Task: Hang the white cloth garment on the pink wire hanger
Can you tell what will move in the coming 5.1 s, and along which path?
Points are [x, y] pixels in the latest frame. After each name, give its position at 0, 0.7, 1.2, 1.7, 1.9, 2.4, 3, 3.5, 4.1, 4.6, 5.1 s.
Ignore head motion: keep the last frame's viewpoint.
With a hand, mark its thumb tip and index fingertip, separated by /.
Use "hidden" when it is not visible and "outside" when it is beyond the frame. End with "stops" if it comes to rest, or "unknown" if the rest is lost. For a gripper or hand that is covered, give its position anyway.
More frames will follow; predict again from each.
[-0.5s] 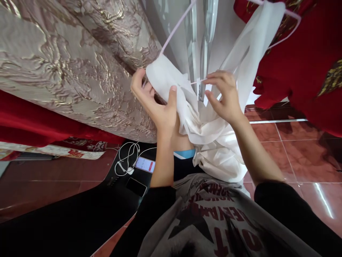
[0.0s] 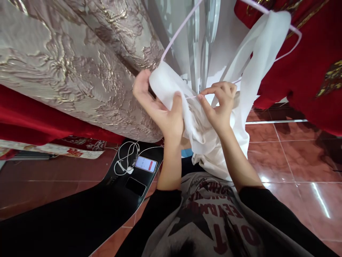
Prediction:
white cloth garment: [208, 139] [210, 136] [205, 132] [211, 132] [212, 131] [215, 130] [219, 128] [218, 131] [211, 134] [206, 132] [207, 132]
pink wire hanger: [216, 49] [216, 53] [203, 53] [205, 54] [205, 56] [203, 54] [210, 53] [214, 53] [223, 51] [229, 49] [228, 50]
left hand: [179, 89]/[147, 74] [144, 108]/[136, 105] [154, 99]/[162, 102] [153, 98]/[164, 103] [152, 98]/[162, 104] [153, 98]/[163, 105] [152, 100]/[162, 105] [158, 98]/[166, 104] [157, 106]/[149, 100] [158, 69]/[149, 57] [179, 57]/[178, 39]
right hand: [199, 97]/[202, 96] [197, 98]/[201, 96] [204, 103]/[201, 96] [232, 93]/[235, 88] [247, 93]/[244, 96] [246, 85]/[257, 74] outside/[303, 40] [312, 73]/[300, 68] [216, 86]/[217, 87] [218, 90]/[216, 91] [217, 90]/[215, 91]

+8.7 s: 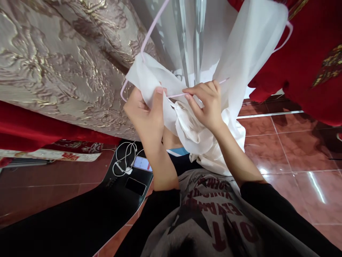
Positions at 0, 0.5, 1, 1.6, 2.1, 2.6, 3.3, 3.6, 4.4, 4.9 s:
white cloth garment: [206, 136] [205, 135] [206, 136] [205, 139] [212, 125] [211, 126] [214, 124] [216, 124] [215, 128] [215, 131]
pink wire hanger: [206, 41] [205, 42] [206, 43] [196, 40] [197, 42] [192, 46] [204, 39] [203, 39] [214, 42] [216, 41]
left hand: [163, 87]/[163, 85] [178, 93]/[160, 82] [152, 74]/[146, 72] [153, 96]/[159, 91] [161, 92]/[169, 101] [156, 89]/[166, 103] [158, 89]/[168, 101] [158, 89]/[167, 102] [162, 87]/[172, 102] [169, 90]/[177, 103]
right hand: [187, 96]/[183, 94] [188, 94]/[182, 93] [186, 96]/[184, 94] [186, 97]/[178, 94] [279, 56]/outside [237, 78]/[235, 86] [257, 26]/[260, 38] [311, 20]/outside [290, 57]/[284, 53] [269, 93]/[270, 86]

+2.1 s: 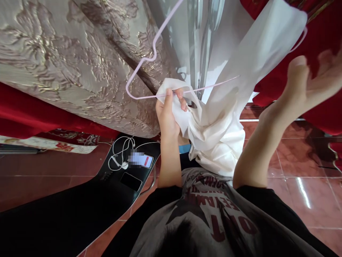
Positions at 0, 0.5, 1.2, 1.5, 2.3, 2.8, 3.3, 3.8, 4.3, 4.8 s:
white cloth garment: [216, 125] [215, 126] [220, 124] [220, 125] [220, 128] [219, 131] [208, 130] [204, 129] [203, 129] [200, 128]
pink wire hanger: [211, 41] [207, 45] [219, 39] [217, 39] [228, 43] [230, 42] [228, 41] [228, 44] stops
left hand: [168, 88]/[176, 98] [165, 84]/[174, 100] [166, 85]/[175, 98] [167, 85]/[174, 98] [171, 83]/[179, 99] [176, 87]/[184, 100] [155, 99]/[158, 96] [122, 89]/[121, 93] [169, 55]/[164, 47] [124, 64]/[121, 48]
right hand: [289, 63]/outside [244, 81]/[241, 89] [273, 32]/[275, 44] [319, 32]/[316, 12] [300, 65]/[294, 61] [275, 98]/[276, 91] [221, 90]/[215, 84] [217, 93]/[212, 90] [219, 91]/[213, 89] [216, 94]/[210, 92]

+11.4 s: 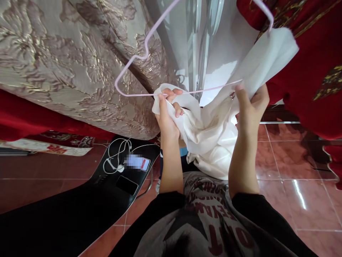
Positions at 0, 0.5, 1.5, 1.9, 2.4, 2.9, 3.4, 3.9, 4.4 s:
white cloth garment: [214, 128] [211, 129] [204, 133] [204, 133] [199, 133] [209, 131] [211, 130] [212, 128] [212, 123]
pink wire hanger: [206, 46] [206, 45] [209, 54] [214, 52] [215, 52] [233, 46] [238, 39] [241, 36] [226, 27]
left hand: [160, 92]/[171, 97] [159, 92]/[173, 98] [164, 95]/[176, 98] [139, 100]/[145, 102] unknown
right hand: [244, 84]/[242, 83] [246, 78]/[240, 88] [218, 89]/[209, 95] [219, 91]/[210, 96] [221, 94]/[210, 95] unknown

